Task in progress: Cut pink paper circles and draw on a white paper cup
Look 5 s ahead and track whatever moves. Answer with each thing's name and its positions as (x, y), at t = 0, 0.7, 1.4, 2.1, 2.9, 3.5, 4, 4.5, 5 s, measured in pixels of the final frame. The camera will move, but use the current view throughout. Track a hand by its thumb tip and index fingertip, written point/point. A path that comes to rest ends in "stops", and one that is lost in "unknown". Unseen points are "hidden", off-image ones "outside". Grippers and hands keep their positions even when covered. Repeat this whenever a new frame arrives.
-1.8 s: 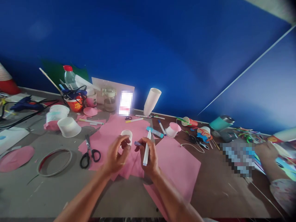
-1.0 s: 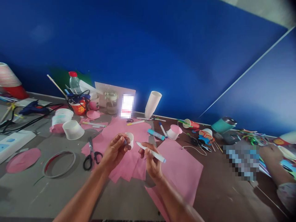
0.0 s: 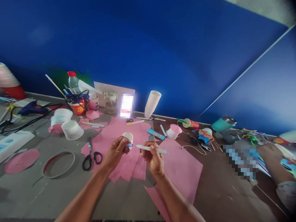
white and lavender marker: hidden (141, 147) (125, 150) (145, 142) (119, 147) stops
lavender marker cap: (129, 146) (133, 147) (130, 155) (142, 133) (135, 134) stops
pink paper sheet with circular cutout: (178, 174) (178, 174) (178, 174) (178, 174) (178, 174) (178, 174) (178, 174) (171, 174) (170, 169)
left hand: (127, 138)/(129, 145) (130, 142)/(129, 147) (125, 148)/(133, 156) (116, 132)/(115, 131) (127, 142)/(123, 131) (127, 141)/(122, 130) (139, 160)/(144, 150) (148, 180)/(144, 180) (135, 152)/(140, 149)
right hand: (151, 145)/(144, 147) (147, 144)/(142, 146) (144, 149)/(139, 153) (143, 146)/(139, 135) (144, 142)/(142, 135) (146, 135)/(146, 133) (166, 126)/(159, 128) (168, 118)/(159, 120) (148, 125)/(146, 126)

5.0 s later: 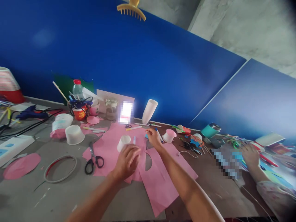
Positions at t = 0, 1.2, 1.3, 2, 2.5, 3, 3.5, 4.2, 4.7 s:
white and yellow marker: (134, 128) (135, 155) (136, 154) (138, 162) (137, 164) (134, 161) (127, 167) (150, 155) (153, 143)
yellow marker cap: (128, 129) (133, 151) (134, 150) (134, 152) (132, 151) (130, 153) (110, 138) hidden hidden
left hand: (137, 155)/(141, 151) (136, 151)/(139, 152) (136, 151)/(139, 151) (136, 149)/(137, 155) (134, 147)/(136, 153) (133, 149)/(135, 155) (116, 136)/(118, 139) (114, 141)/(116, 138) (127, 145)/(124, 136)

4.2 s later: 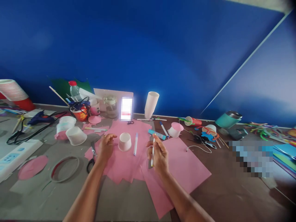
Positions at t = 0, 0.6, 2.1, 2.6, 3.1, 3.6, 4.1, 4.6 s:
white and yellow marker: (153, 152) (156, 140) (154, 160) (146, 163) stops
left hand: (113, 139)/(116, 137) (127, 144)/(124, 134) unknown
right hand: (153, 142)/(150, 136) (153, 142)/(155, 136) (146, 154)/(143, 151) (141, 160)/(136, 153) stops

